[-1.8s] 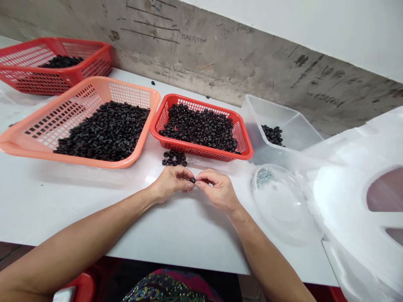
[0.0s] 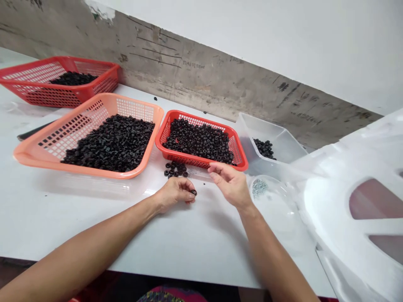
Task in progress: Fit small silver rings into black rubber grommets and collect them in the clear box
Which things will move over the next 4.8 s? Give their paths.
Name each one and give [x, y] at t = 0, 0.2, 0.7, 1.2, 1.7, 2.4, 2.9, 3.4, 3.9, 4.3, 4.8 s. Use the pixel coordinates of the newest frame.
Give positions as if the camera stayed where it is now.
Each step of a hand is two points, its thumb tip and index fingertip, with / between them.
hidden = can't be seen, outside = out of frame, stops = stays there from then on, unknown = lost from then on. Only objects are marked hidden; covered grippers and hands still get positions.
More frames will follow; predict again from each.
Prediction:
black rubber grommet: [194, 193] [194, 194] [193, 191] [194, 189] [194, 190] [192, 184] [192, 186] [192, 186] [192, 187] stops
handful of small black rubber parts: hidden hidden hidden hidden [144, 120] [212, 185] [217, 186] [215, 183] stops
left hand: [197, 197]/[194, 192] [198, 200]/[196, 194] [199, 196]/[198, 188] [201, 194]/[202, 181] [197, 197]/[195, 190] [194, 188]/[191, 183] [194, 189]/[191, 184] [194, 189]/[191, 184] [194, 190]/[192, 185] stops
right hand: [209, 172]/[207, 164] [211, 150]/[210, 142] [101, 152]/[96, 133] [95, 140]/[104, 138] [133, 119]/[137, 131] [207, 181]/[204, 182] [218, 177]/[215, 177] [227, 176]/[223, 174] [228, 195]/[223, 197] [225, 192]/[217, 192] [223, 190]/[214, 184]

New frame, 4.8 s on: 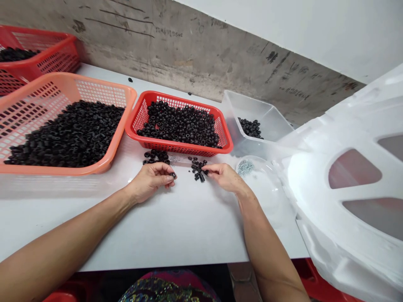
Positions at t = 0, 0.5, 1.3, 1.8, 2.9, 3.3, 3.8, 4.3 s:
black rubber grommet: [174, 176] [177, 179] [180, 183] [179, 186] [176, 187] [180, 190] [180, 187] [178, 185]
small black rubber insert: hidden [206, 170] [184, 182] [182, 186] [178, 187] [181, 190] [181, 187] hidden
left hand: [176, 178]/[174, 174] [178, 180]/[177, 175] [179, 187]/[181, 183] [176, 187]/[181, 187] [174, 189]/[179, 190] [177, 191]/[185, 195] [181, 194]/[186, 178] [180, 194]/[187, 174]
right hand: [209, 174]/[200, 169] [208, 170]/[205, 167] [187, 183]/[185, 184] [188, 186]/[182, 191] [184, 187]/[179, 191] [182, 192]/[177, 188] [181, 191]/[175, 188] [180, 189]/[174, 189]

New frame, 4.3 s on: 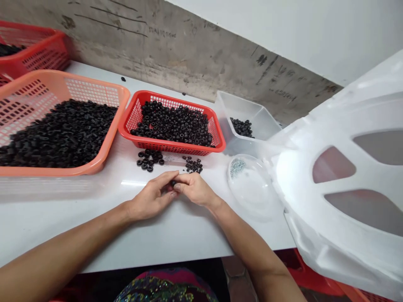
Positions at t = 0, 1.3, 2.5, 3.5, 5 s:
black rubber grommet: [173, 184] hidden [174, 180] [181, 181] hidden
left hand: [175, 192]/[182, 172] [175, 184]/[179, 176] [175, 182]/[174, 179] [179, 185]/[185, 184] [147, 162]/[152, 158]
right hand: [176, 187]/[170, 187] [191, 186]/[191, 186] [186, 183]/[182, 178] [183, 185]/[180, 178] [194, 160]/[188, 160]

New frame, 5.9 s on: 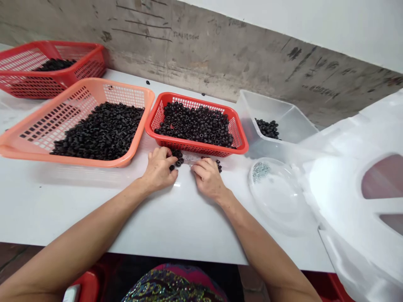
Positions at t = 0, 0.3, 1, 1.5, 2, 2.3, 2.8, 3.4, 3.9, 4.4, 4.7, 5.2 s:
black rubber grommet: [172, 168] [176, 169] [190, 171] [189, 178] [191, 179] [192, 182] [190, 177] [190, 178] [192, 180] stops
small black rubber insert: hidden hidden hidden hidden hidden hidden hidden [211, 175] [200, 179] [197, 179] [195, 180] [194, 183]
left hand: [176, 169]/[178, 161] [179, 166]/[181, 164] [189, 173]/[190, 171] [192, 184]/[191, 174] [193, 185]/[193, 176] [194, 188]/[195, 179] [190, 180]/[190, 174] [191, 181]/[190, 174] [194, 182]/[194, 177] [194, 182]/[194, 179] [192, 182]/[195, 182] [192, 187]/[194, 185]
right hand: [196, 171]/[191, 170] [204, 167]/[198, 168] [208, 164]/[205, 163] [200, 177]/[199, 175] [198, 180]/[196, 180] [196, 183]/[196, 181] [219, 174]/[215, 175] [212, 176]/[211, 179] [202, 180]/[198, 176] [201, 181]/[198, 182] [200, 182]/[195, 184] [197, 184]/[194, 186]

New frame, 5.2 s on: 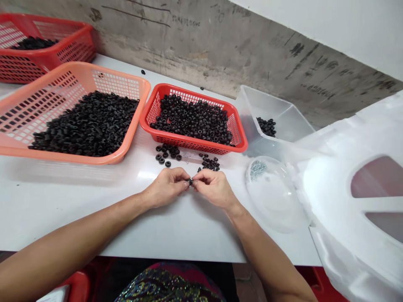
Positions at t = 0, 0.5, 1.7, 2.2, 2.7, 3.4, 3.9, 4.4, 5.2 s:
left hand: [189, 185]/[191, 184] [191, 183]/[197, 185] [190, 179]/[191, 161] [166, 154]/[171, 150] [169, 165]/[172, 165] [186, 171]/[189, 166] [188, 173]/[189, 174] [186, 173]/[189, 169] [187, 170]/[188, 168]
right hand: [195, 182]/[192, 184] [193, 184]/[195, 180] [193, 180]/[186, 171] [261, 117]/[277, 99] [195, 163]/[193, 164] [192, 170]/[190, 172] [188, 176]/[186, 176] [190, 170]/[191, 170] [196, 175]/[190, 172]

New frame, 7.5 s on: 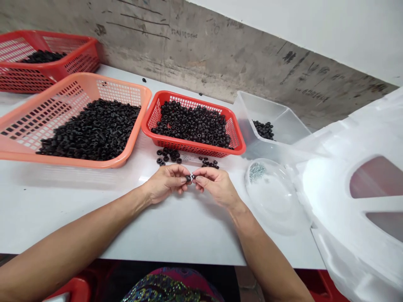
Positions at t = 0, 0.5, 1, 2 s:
left hand: [191, 180]/[190, 175] [191, 181]/[189, 176] [190, 182]/[190, 179] [188, 184]/[187, 183]
right hand: [196, 178]/[193, 176] [195, 180]/[195, 179] [196, 181]/[192, 184] [192, 183]/[188, 186]

